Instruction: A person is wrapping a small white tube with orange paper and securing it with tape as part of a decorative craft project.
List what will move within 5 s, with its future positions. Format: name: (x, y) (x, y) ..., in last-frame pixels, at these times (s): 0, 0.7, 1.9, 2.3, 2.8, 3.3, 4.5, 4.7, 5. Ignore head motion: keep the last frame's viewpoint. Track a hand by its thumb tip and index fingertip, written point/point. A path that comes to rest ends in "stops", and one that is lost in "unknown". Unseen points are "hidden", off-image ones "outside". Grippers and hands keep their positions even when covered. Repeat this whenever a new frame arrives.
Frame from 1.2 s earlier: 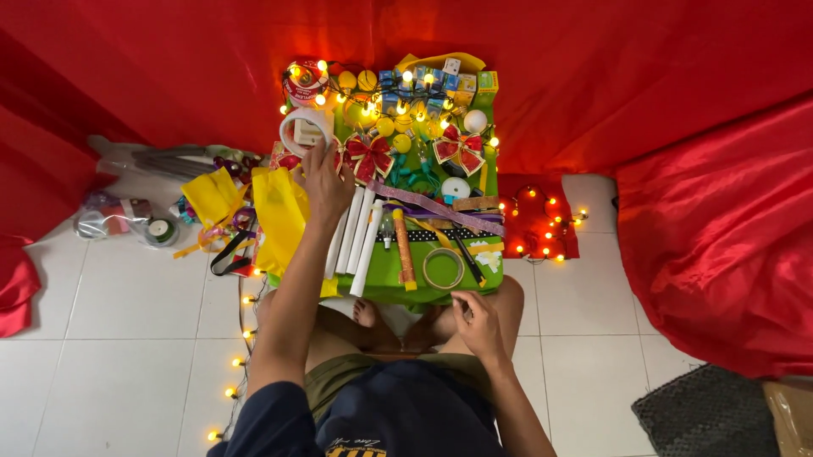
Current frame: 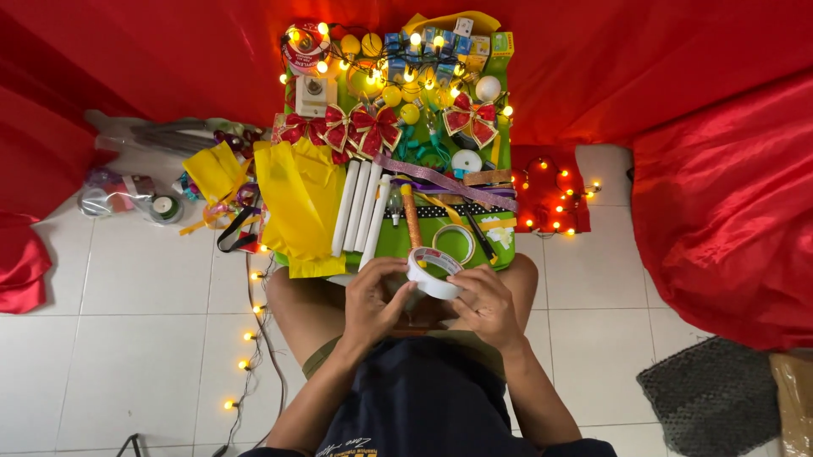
white tape roll: (436, 273) (432, 273) (428, 280) (415, 271) (411, 267) (406, 269) (397, 252) stops
black craft knife: (480, 236) (480, 236) (484, 234) (491, 237) (480, 252) (461, 256) (466, 264) (476, 289) (467, 297)
left hand: (417, 282)/(408, 270) (402, 274)/(405, 272) (419, 302)/(428, 295) (407, 292)/(418, 286) (403, 288)/(412, 281) (397, 289)/(408, 285) (394, 271)/(402, 274) (392, 274)/(402, 270) (399, 284)/(406, 273)
right hand: (447, 297)/(447, 277) (445, 296)/(441, 279) (486, 256)/(496, 242) (492, 256)/(500, 243) (481, 278)/(477, 254) (463, 273)/(456, 269) (480, 279)/(461, 278) (468, 296)/(465, 279) (473, 300)/(471, 284)

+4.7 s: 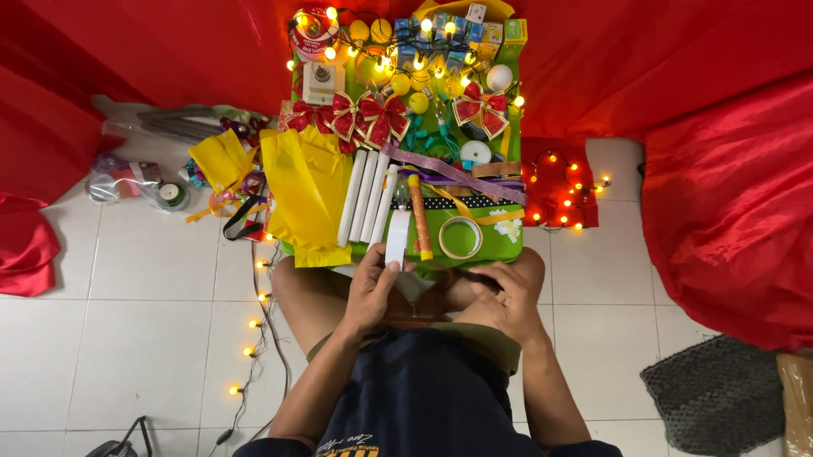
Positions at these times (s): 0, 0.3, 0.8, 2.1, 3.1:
black craft knife: (480, 279) (471, 287) (465, 287) (457, 290) (454, 287)
left hand: (395, 262)/(405, 258) (402, 272)/(409, 261) (410, 282)/(412, 264) (411, 285)/(415, 268) (404, 281)/(408, 267)

